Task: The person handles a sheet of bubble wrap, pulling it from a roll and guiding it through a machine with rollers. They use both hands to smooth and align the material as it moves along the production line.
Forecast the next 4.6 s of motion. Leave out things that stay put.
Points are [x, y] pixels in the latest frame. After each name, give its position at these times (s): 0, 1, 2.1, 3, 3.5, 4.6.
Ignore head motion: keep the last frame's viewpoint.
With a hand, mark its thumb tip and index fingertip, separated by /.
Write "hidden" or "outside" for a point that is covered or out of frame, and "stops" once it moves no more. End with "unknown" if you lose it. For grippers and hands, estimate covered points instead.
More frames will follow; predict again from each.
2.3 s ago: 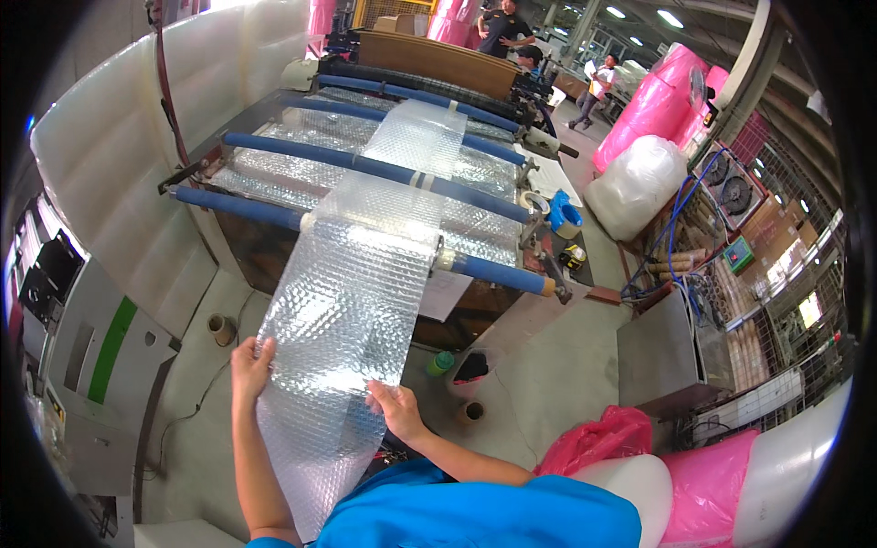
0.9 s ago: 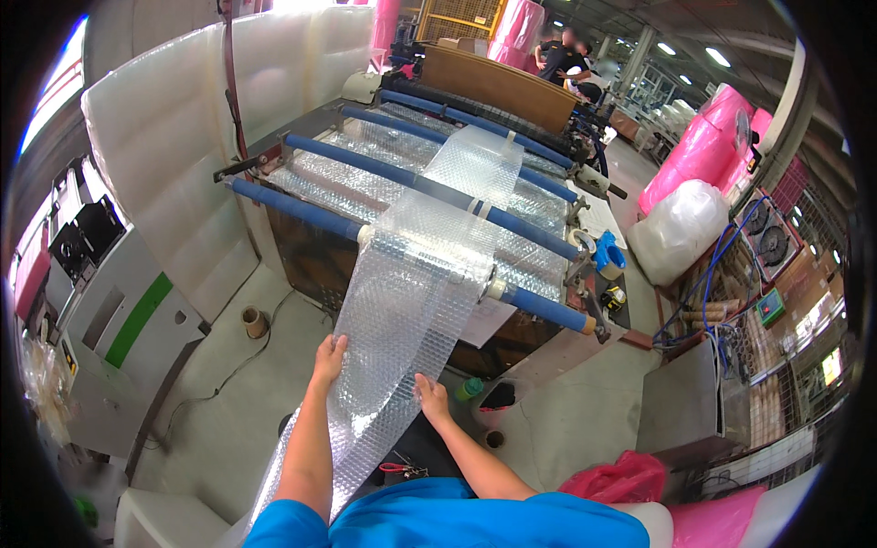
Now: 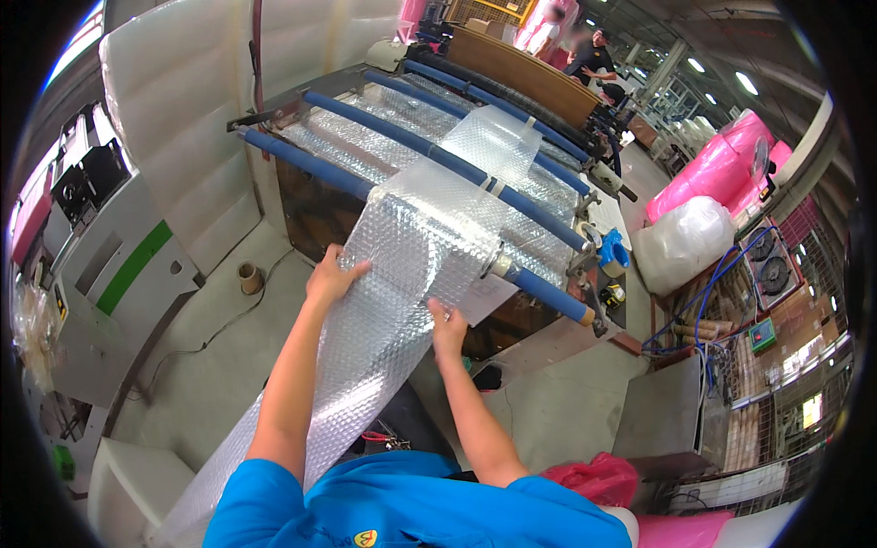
left hand: [363, 265]/[339, 253] [347, 296]/[333, 302] [343, 304]/[328, 306] [361, 297]/[335, 291] [348, 297]/[333, 299] [353, 297]/[334, 301]
right hand: [433, 302]/[435, 304] [415, 346]/[413, 353] [407, 356]/[408, 360] [405, 346]/[404, 343] [410, 346]/[404, 362] [412, 343]/[407, 355]

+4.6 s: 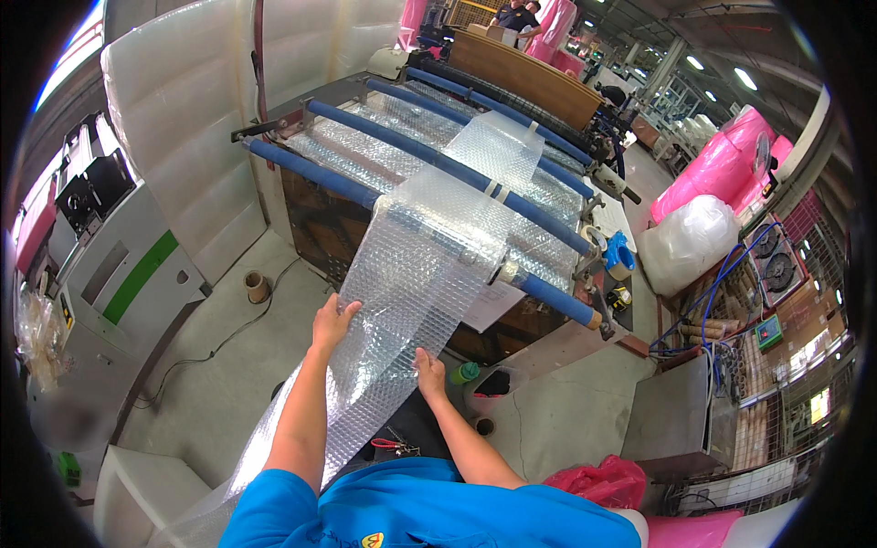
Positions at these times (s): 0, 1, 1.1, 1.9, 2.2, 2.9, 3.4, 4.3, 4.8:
clear bubble wrap sheet: [395, 322] [397, 307] [397, 310] [393, 323] [394, 311] [391, 317] [392, 322] [397, 310] [372, 313]
left hand: [359, 305]/[340, 309] [383, 249]/[363, 248] [381, 253]/[361, 252] [346, 293]/[335, 295] [353, 298]/[340, 298] [349, 313]/[332, 317] [350, 318]/[334, 322] [368, 312]/[342, 303] [321, 315]/[312, 317]
right hand: [419, 350]/[415, 361] [459, 294]/[452, 310] [457, 296]/[452, 310] [418, 362]/[414, 378] [416, 359]/[413, 367] [418, 357]/[413, 366] [417, 360]/[413, 373] [425, 337]/[424, 352] [412, 362]/[403, 374]

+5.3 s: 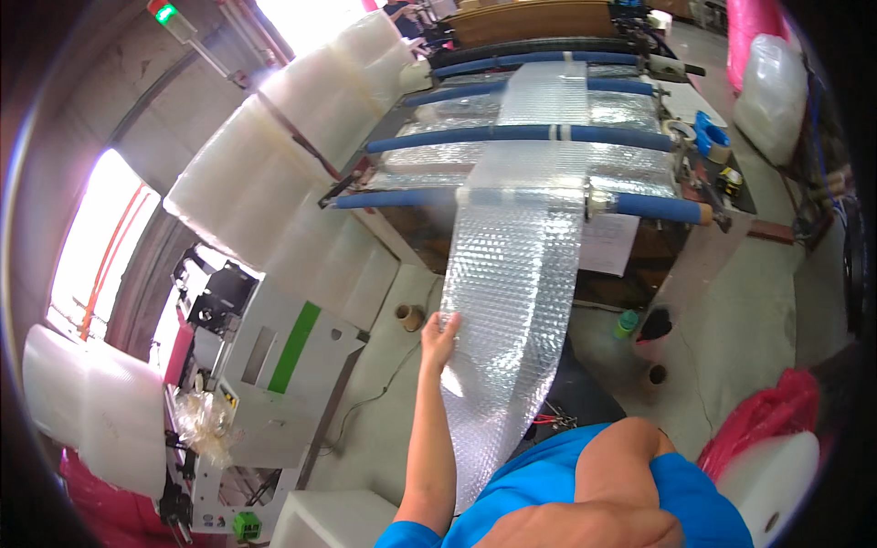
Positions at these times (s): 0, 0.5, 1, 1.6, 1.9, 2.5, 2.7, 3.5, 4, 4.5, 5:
clear bubble wrap sheet: [504, 308] [512, 299] [515, 306] [514, 277] [519, 294] [513, 300] [526, 291] [525, 291] [527, 292] [519, 281] [499, 295]
left hand: [457, 315]/[455, 317] [472, 317]/[466, 323] [476, 317]/[473, 325] [484, 236]/[469, 237] [492, 311]/[474, 312] [477, 316]/[461, 319] [497, 305]/[477, 310] [495, 305]/[477, 311] [490, 307]/[478, 310] [490, 259]/[472, 267] [451, 311]/[438, 308]
right hand: outside [693, 473]/outside [552, 328]/[554, 330] [562, 248]/[552, 259] [549, 317]/[549, 325] [549, 322]/[549, 336] [558, 302]/[559, 313] [560, 308]/[563, 319] [561, 311]/[565, 320] [566, 248]/[567, 263] [532, 332]/[532, 350]

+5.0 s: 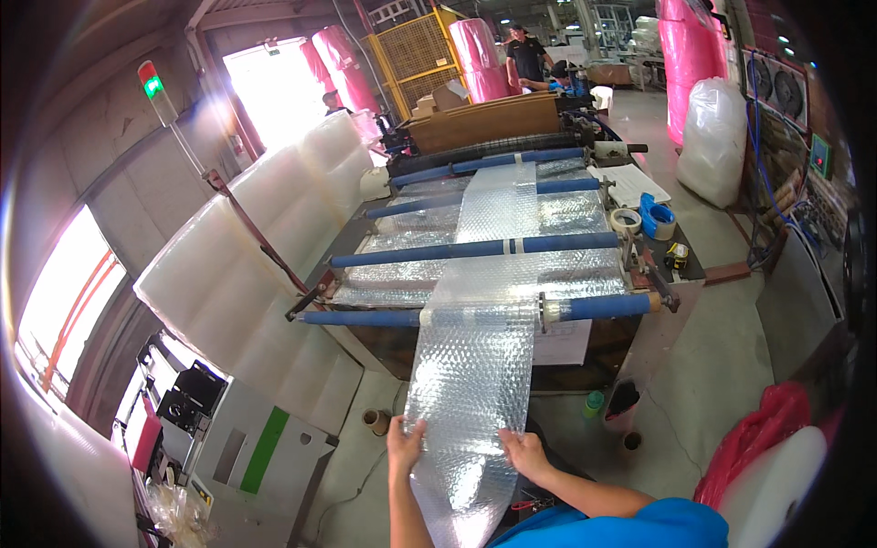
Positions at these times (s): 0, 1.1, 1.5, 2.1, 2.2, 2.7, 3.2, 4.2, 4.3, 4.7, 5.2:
clear bubble wrap sheet: [466, 404] [483, 393] [479, 402] [491, 395] [494, 390] [484, 402] [459, 418] [477, 388] [478, 386] [474, 385] [487, 385]
left hand: [422, 423]/[409, 420] [451, 396]/[442, 402] [428, 414]/[428, 424] [442, 379]/[443, 389] [440, 363]/[438, 372] [461, 417]/[441, 413] [410, 420]/[411, 423] [440, 412]/[438, 413] [439, 412]/[436, 412] [439, 415]/[434, 414] [451, 361]/[436, 362]
right hand: [501, 434]/[503, 449] [516, 408]/[518, 410] [517, 420]/[520, 424] [533, 381]/[534, 386] [530, 366]/[532, 372] [520, 396]/[520, 406] [522, 416]/[521, 438] [521, 403]/[522, 403] [519, 404]/[521, 403] [517, 408]/[517, 407] [531, 362]/[528, 372]

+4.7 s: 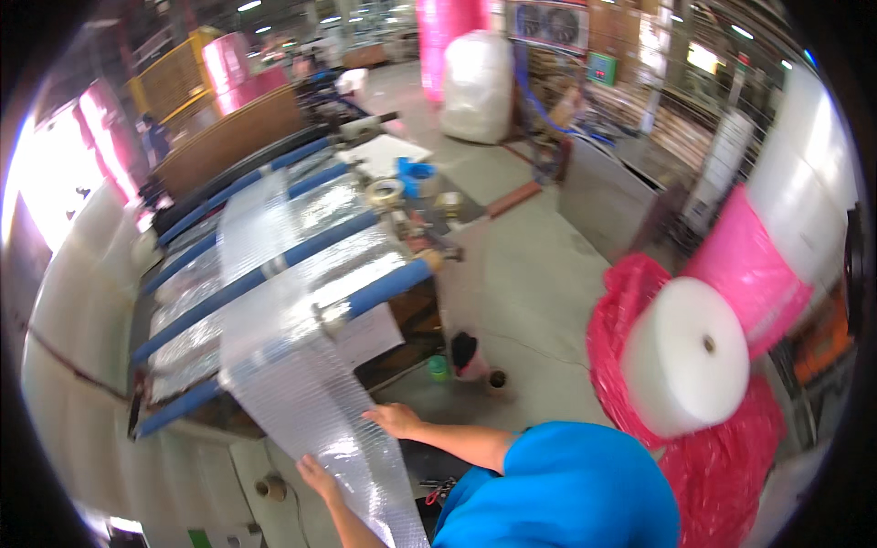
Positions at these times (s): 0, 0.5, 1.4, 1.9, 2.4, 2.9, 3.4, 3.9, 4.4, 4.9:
clear bubble wrap sheet: [318, 411] [325, 408] [338, 431] [337, 420] [338, 417] [340, 419] [321, 408] [340, 431] [325, 444] [334, 414]
left hand: [307, 454]/[303, 454] [280, 403]/[269, 409] [303, 454]/[304, 461] [310, 449]/[307, 456] [323, 445]/[311, 458] [326, 448]/[313, 459] [270, 405]/[264, 410] [319, 443]/[302, 455] [293, 481]/[296, 487] [310, 443]/[312, 448]
right hand: [368, 414]/[369, 411] [352, 367]/[356, 377] [378, 423]/[387, 428] [378, 418]/[387, 422] [377, 417]/[384, 418] [380, 419]/[390, 423] [340, 376]/[350, 385] [371, 413]/[382, 416] [370, 447]/[387, 460] [370, 404]/[380, 406]

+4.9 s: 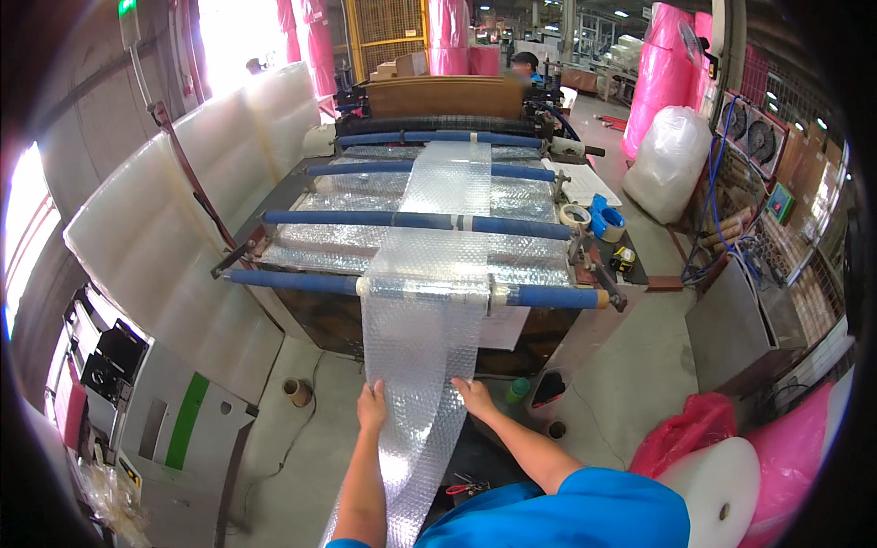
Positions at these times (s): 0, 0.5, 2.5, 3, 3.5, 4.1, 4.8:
clear bubble wrap sheet: [418, 373] [416, 375] [415, 395] [424, 386] [416, 385] [418, 376] [413, 382]
left hand: [379, 383]/[375, 388] [377, 388]/[373, 392] [366, 410]/[360, 421] [376, 402]/[372, 410] [375, 402]/[370, 412] [374, 384]/[369, 391] [381, 361]/[361, 364]
right hand: [455, 382]/[459, 389] [455, 390]/[460, 397] [454, 421]/[457, 436] [698, 170]/[673, 153] unknown

